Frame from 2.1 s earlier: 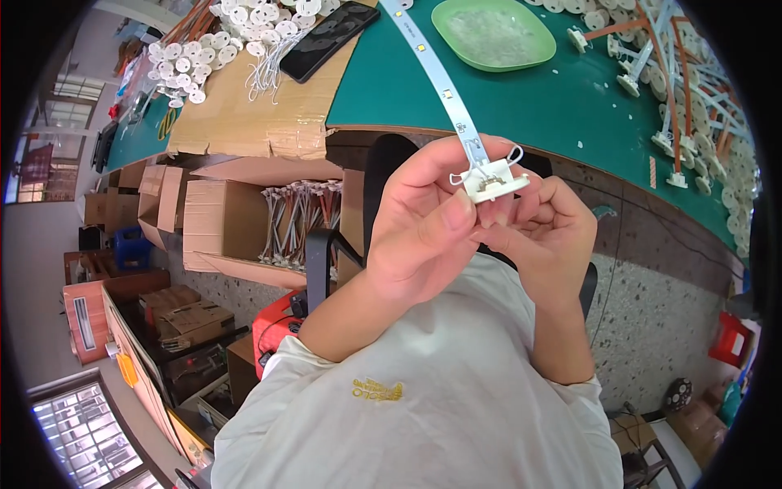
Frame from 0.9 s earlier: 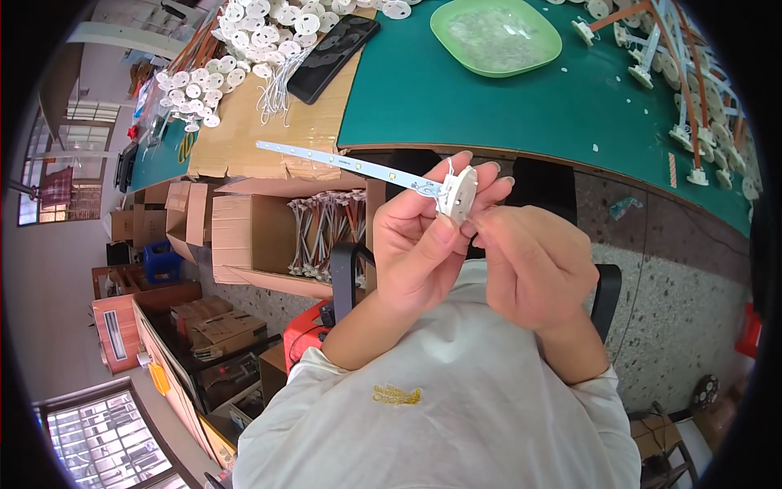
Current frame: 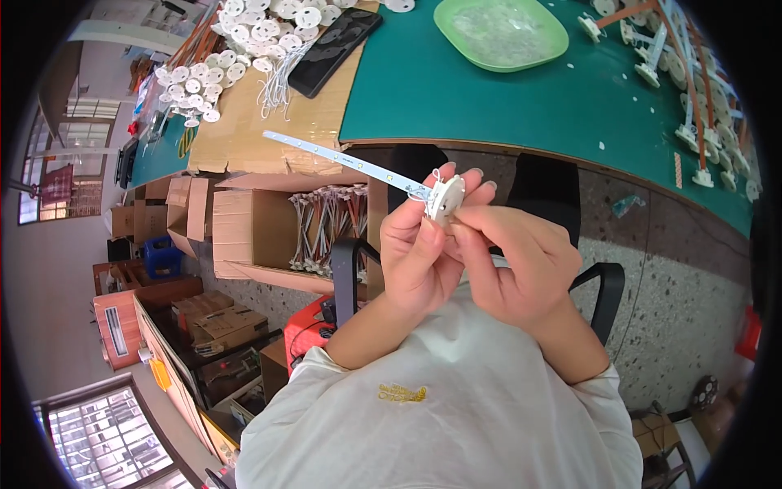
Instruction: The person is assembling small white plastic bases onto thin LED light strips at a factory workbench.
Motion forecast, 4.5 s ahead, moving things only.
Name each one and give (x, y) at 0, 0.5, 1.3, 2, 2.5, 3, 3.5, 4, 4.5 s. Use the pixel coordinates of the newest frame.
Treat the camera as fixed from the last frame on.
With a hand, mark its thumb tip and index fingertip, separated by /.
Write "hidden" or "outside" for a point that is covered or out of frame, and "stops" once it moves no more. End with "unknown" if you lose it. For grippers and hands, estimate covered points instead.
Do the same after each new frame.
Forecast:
LED strip with white round base: (369, 167) (283, 140) (147, 86) hidden hidden hidden hidden hidden hidden
LED strip with white round base: (696, 110) (696, 110) (696, 110) (696, 110) (700, 83) (708, 79) (507, 97) (342, 113) (372, 139)
left hand: (427, 228)/(445, 165) (381, 200)/(386, 136) (158, 91)/(148, 85) (342, 60)/(368, 59) (341, 78)/(344, 76) (276, 137)/(278, 135) (442, 188)/(438, 157) (465, 205)/(474, 191) (444, 254)/(464, 207)
right hand: (470, 221)/(471, 214) (426, 200)/(420, 193) (518, 50)/(492, 34) (712, 194)/(703, 191) (699, 158)/(711, 147) (718, 158)/(716, 151) (516, 149)/(515, 130) (461, 226)/(469, 193) (468, 243)/(468, 232)

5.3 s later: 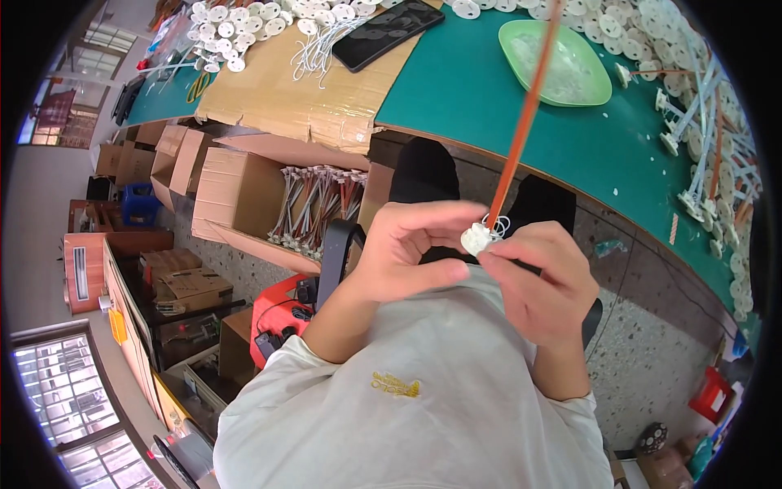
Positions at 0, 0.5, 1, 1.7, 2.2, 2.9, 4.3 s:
LED strip with white round base: (525, 120) (431, 134) (506, 131) (362, 24) (373, 33) (386, 27) (407, 266)
left hand: (457, 269)/(479, 203) (451, 280)/(484, 243) (457, 276)/(491, 241) (452, 81)/(459, 52) (458, 92)/(460, 57) (468, 89)/(470, 63) (467, 330)/(506, 243)
right hand: (492, 264)/(495, 259) (491, 274)/(503, 270) (488, 270)/(492, 264) (585, 73)/(582, 59) (547, 83)/(544, 73) (575, 68)/(568, 62) (497, 312)/(513, 304)

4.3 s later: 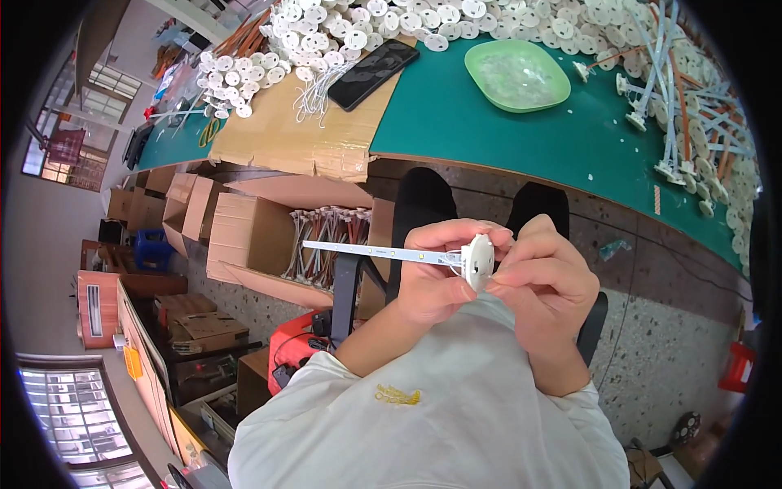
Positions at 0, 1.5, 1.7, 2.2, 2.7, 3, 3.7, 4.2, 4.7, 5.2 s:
LED strip with white round base: (401, 254) (393, 211) (300, 167) (202, 25) (211, 15) hidden hidden hidden hidden hidden
LED strip with white round base: (618, 55) (618, 55) (618, 55) (618, 55) (618, 55) (618, 55) (618, 55) (556, 61) (487, 122) (474, 120)
left hand: (460, 305)/(482, 225) (482, 268)/(494, 209) (432, 197)/(433, 153) (190, 66)/(187, 68) (209, 29)/(201, 32) (238, 14)/(231, 19) (438, 103)/(442, 108) (499, 158)/(510, 139) (481, 242)/(515, 217) (466, 236)/(508, 227)
right hand: (485, 287)/(496, 274) (497, 245)/(502, 241) (502, 213)/(505, 189) (611, 146)/(613, 144) (600, 142)/(600, 144) (597, 143)/(599, 147) (605, 97)/(611, 76) (533, 154)/(524, 129) (506, 243)/(508, 231) (503, 244)/(503, 237)

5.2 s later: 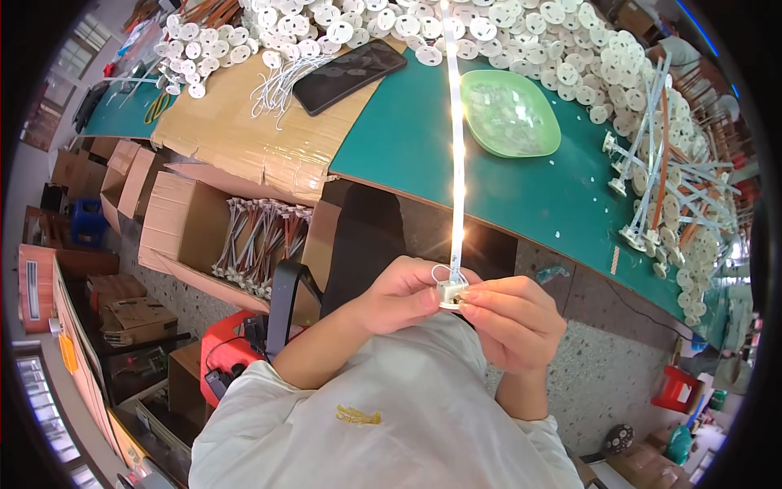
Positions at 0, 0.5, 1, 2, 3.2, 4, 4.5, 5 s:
LED strip with white round base: (458, 156) (448, 131) (390, 65) (395, 67) (392, 65) (353, 243) (353, 253) (345, 232)
left hand: (433, 294)/(476, 285) (434, 259)/(464, 215) (422, 143)/(418, 107) (428, 140)/(422, 108) (425, 139)/(420, 108) (418, 319)/(444, 224) (436, 334)/(457, 248) (456, 323)/(466, 246)
right hand: (468, 302)/(473, 302) (467, 261)/(475, 252) (542, 119)/(541, 106) (505, 138)/(517, 119) (537, 101)/(528, 96) (454, 296)/(461, 289) (465, 309)/(474, 306) (469, 294)/(473, 293)

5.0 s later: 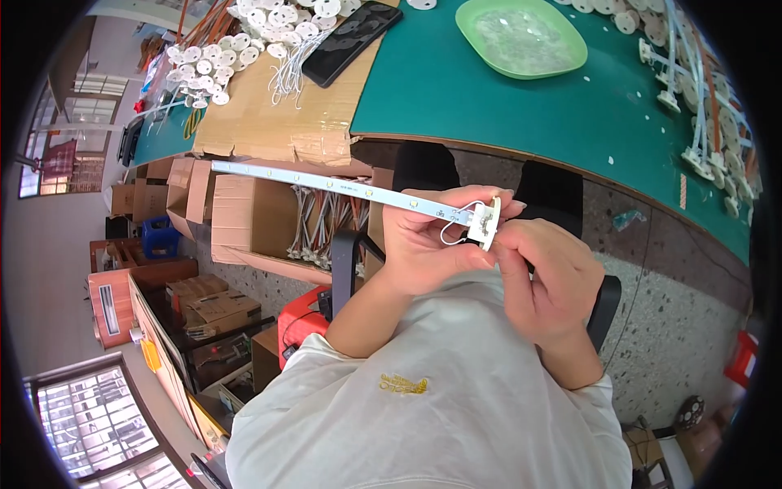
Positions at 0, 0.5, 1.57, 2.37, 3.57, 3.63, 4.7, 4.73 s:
LED strip with white round base: (364, 192) (344, 164) (483, 149) (141, 29) hidden hidden hidden hidden
left hand: (489, 275)/(491, 186) (497, 255)/(500, 194) (469, 290)/(476, 253) (139, 58)/(140, 66) (317, 18)/(340, 35) (375, 35)/(396, 53) (439, 71)/(445, 83) (447, 78)/(454, 89)
right hand: (505, 241)/(506, 239) (518, 240)/(520, 226) (516, 237)/(514, 228) (640, 104)/(647, 123) (625, 110)/(625, 107) (624, 114)/(628, 106) (723, 171)/(725, 164) (720, 176)/(718, 164)

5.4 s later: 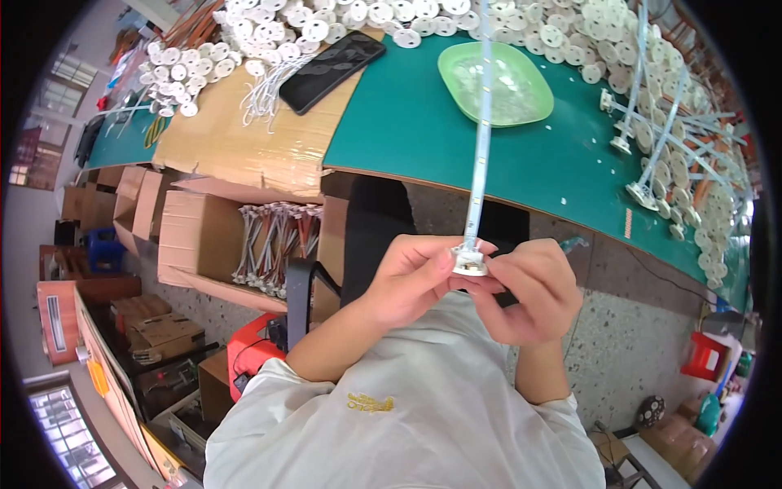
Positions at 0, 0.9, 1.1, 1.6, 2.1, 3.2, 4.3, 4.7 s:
LED strip with white round base: (483, 141) (415, 87) (361, 72) (296, 70) (309, 68) (319, 41) (322, 40) (323, 104)
left hand: (441, 255)/(488, 247) (418, 228)/(449, 196) (409, 217)/(433, 163) (395, 137)/(399, 101) (403, 137)/(401, 105) (421, 119)/(417, 98) (425, 120)/(421, 99) (413, 176)/(432, 138)
right hand: (486, 274)/(504, 257) (458, 226)/(457, 209) (448, 188)/(439, 169) (503, 88)/(498, 77) (508, 73)/(506, 70) (519, 79)/(519, 71) (530, 102)/(530, 89) (497, 207)/(501, 192)

